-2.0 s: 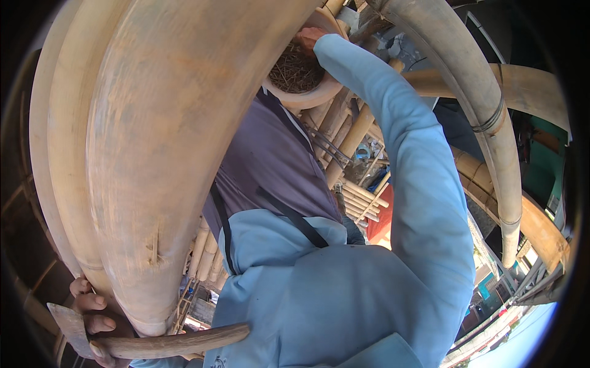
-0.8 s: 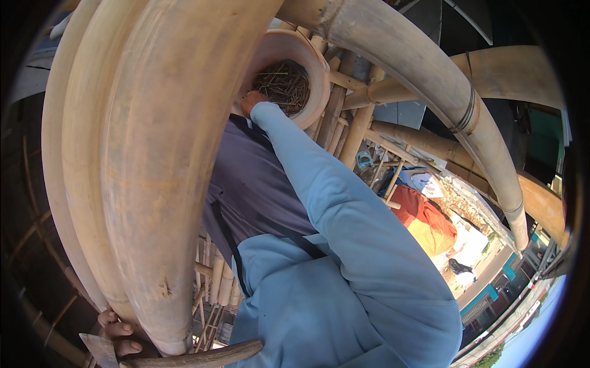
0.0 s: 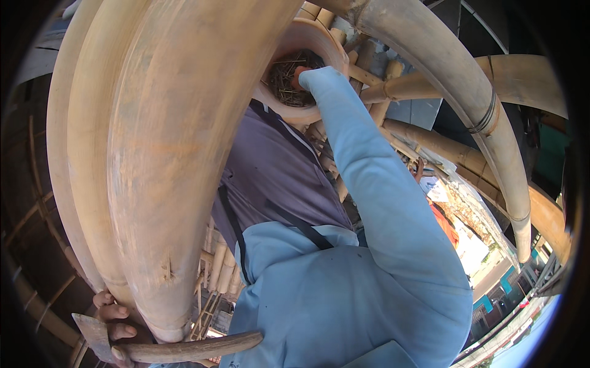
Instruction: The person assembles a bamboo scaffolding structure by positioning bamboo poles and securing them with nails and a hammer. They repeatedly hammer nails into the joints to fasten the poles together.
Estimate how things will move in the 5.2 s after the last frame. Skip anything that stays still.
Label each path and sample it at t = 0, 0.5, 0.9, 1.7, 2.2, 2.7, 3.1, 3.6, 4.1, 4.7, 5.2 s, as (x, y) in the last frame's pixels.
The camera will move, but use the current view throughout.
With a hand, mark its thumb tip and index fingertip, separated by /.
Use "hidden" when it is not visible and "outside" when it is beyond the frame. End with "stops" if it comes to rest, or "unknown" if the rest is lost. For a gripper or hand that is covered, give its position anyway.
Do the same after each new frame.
left hand: (121, 348)/(126, 331) (121, 349)/(125, 331) (118, 337)/(124, 325) (121, 350)/(127, 330) (119, 351)/(123, 328) (119, 351)/(125, 330) (119, 347)/(125, 326) (117, 347)/(123, 330) (122, 348)/(126, 327) (126, 350)/(127, 329) (130, 331)/(130, 319)
right hand: (301, 85)/(299, 85) (296, 59)/(294, 57) (292, 63)/(290, 61) (273, 55)/(277, 55) (293, 48)/(295, 48) (300, 73)/(306, 62) (293, 85)/(298, 82) (267, 74)/(276, 76) (288, 50)/(284, 49) (313, 68)/(316, 65) (301, 74)/(307, 76)

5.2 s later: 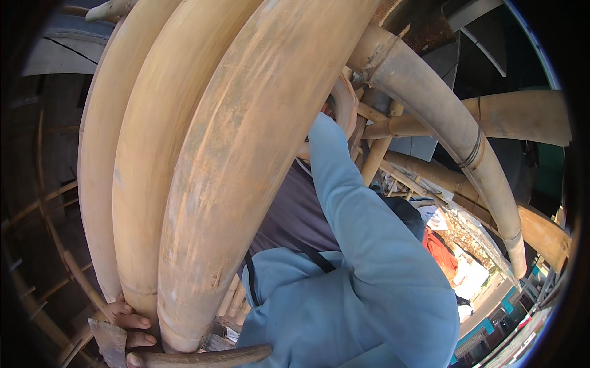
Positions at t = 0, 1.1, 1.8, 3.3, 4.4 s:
hatchet with wooden handle: (171, 361) (171, 360) (172, 359) (149, 303) (76, 300)
left hand: (137, 341)/(137, 330) (140, 360)/(143, 341) (136, 356)/(142, 337) (105, 312)/(96, 268) (133, 348)/(128, 337)
right hand: (309, 108)/(314, 110) (309, 110)/(310, 110) (307, 105)/(316, 102) (77, 255)/(76, 239) (96, 312)/(87, 287)

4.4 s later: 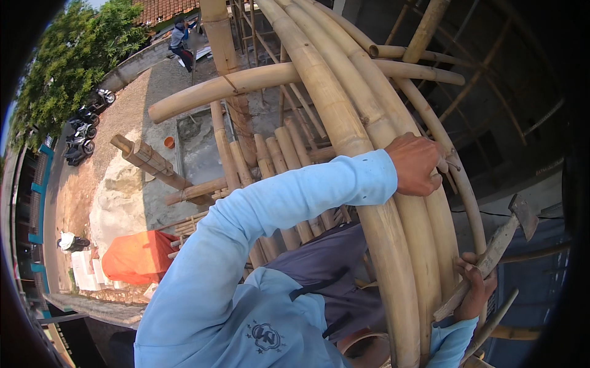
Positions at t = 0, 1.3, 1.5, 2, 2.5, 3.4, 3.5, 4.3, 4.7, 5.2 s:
hatchet with wooden handle: (493, 250) (473, 234) (474, 234) (489, 108) (451, 14) (450, 12) (424, 17) (400, 39) (456, 21) (401, 34)
metal nail: hidden (370, 14) (358, 17) (369, 31) (369, 34) (369, 35) (370, 34) (364, 41) (362, 46) (362, 46)
left hand: (437, 183)/(437, 171) (371, 31)/(372, 31) (357, 31)/(359, 30) (363, 42)/(366, 41) (361, 43)/(366, 41) (366, 41)/(365, 50) (366, 41)/(364, 50) (359, 45)/(361, 50) (350, 39)/(341, 40) (347, 42)/(343, 44)
right hand: (476, 264)/(480, 248) (463, 247)/(459, 241) (465, 248)/(460, 244) (478, 121)/(478, 126) (438, 17)/(439, 18) (440, 3)/outside (431, 8)/outside (411, 34)/(416, 10) (434, 32)/(445, 12) (406, 49)/(409, 23)

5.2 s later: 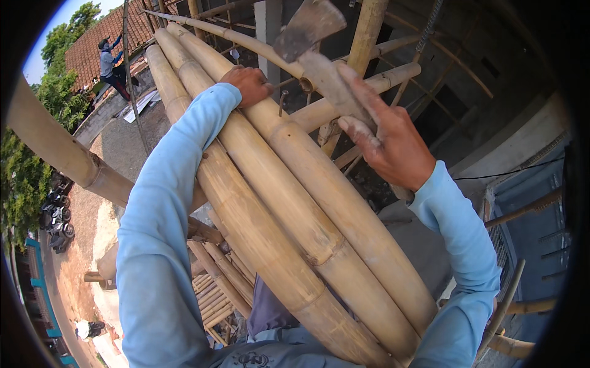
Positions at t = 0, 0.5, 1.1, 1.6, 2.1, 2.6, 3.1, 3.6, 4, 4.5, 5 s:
hatchet with wooden handle: (336, 87) (331, 115) (428, 36) (478, 71) (375, 66) (332, 91) (419, 45) (339, 112) (463, 283) (451, 305) (441, 299)
left hand: (266, 89)/(262, 90) (267, 89)/(261, 90) (270, 89)/(260, 90) (269, 91)/(261, 91) (272, 89)/(260, 90) (266, 87)/(257, 89) (270, 88)/(261, 91) (271, 85)/(259, 83) (316, 135)/(314, 112) (348, 299)/(364, 264) (350, 305)/(366, 264)
right hand: (349, 115)/(345, 59) (341, 128)/(336, 78) (403, 76)/(407, 42) (414, 73)/(423, 64) (382, 98)/(385, 80) (360, 120)/(364, 102) (372, 107)/(372, 85) (374, 146)/(375, 121) (442, 310)/(446, 292) (433, 331)/(438, 319) (422, 326)/(432, 315)

